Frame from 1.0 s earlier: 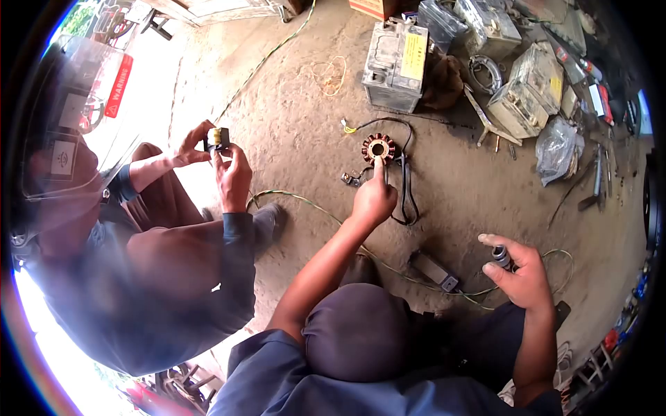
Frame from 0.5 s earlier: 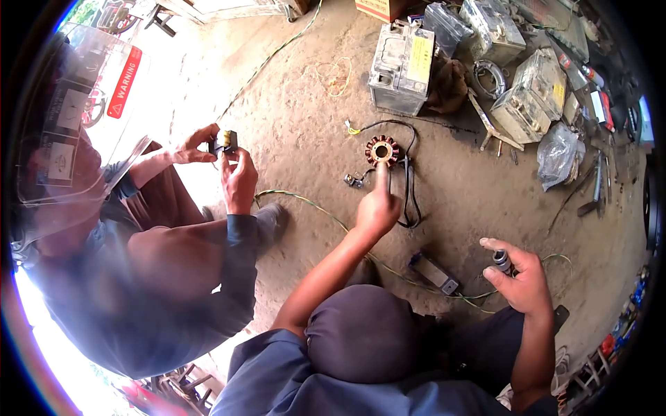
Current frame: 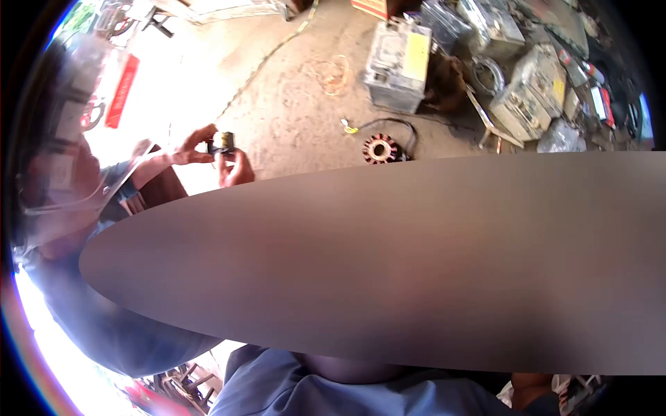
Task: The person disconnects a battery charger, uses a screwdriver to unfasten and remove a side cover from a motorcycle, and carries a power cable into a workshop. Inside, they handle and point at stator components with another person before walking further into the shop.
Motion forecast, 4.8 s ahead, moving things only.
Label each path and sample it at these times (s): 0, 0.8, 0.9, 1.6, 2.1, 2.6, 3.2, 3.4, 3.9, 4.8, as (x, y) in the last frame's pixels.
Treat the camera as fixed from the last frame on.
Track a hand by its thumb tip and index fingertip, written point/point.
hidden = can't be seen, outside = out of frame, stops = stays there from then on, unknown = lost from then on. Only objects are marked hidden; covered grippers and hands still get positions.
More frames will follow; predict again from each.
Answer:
metal socket-like cylindrical tool: (530, 321) hidden hidden outside hidden hidden hidden hidden hidden hidden
left hand: (363, 206)/(341, 178) (517, 288)/(514, 286) (524, 309)/(521, 303) (524, 412)/(525, 400) unknown

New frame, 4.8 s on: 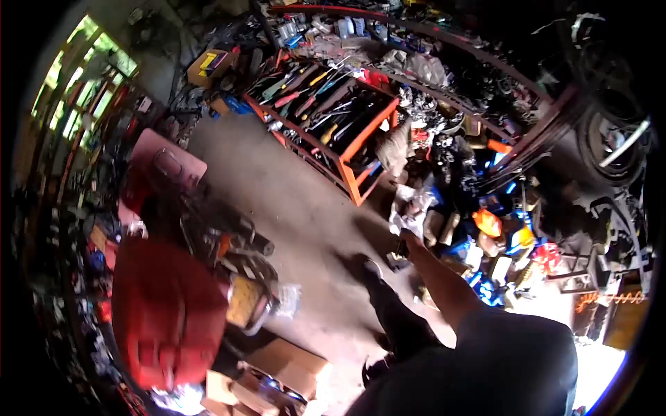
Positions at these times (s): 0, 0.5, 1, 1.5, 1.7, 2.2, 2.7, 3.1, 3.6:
left hand: (297, 391)/(299, 390) (297, 349)/(301, 350) (346, 271)/(349, 277) unknown
right hand: (398, 232)/(399, 232) (367, 162)/(365, 157) (428, 265)/(430, 249) (518, 400)/(518, 383) outside unknown

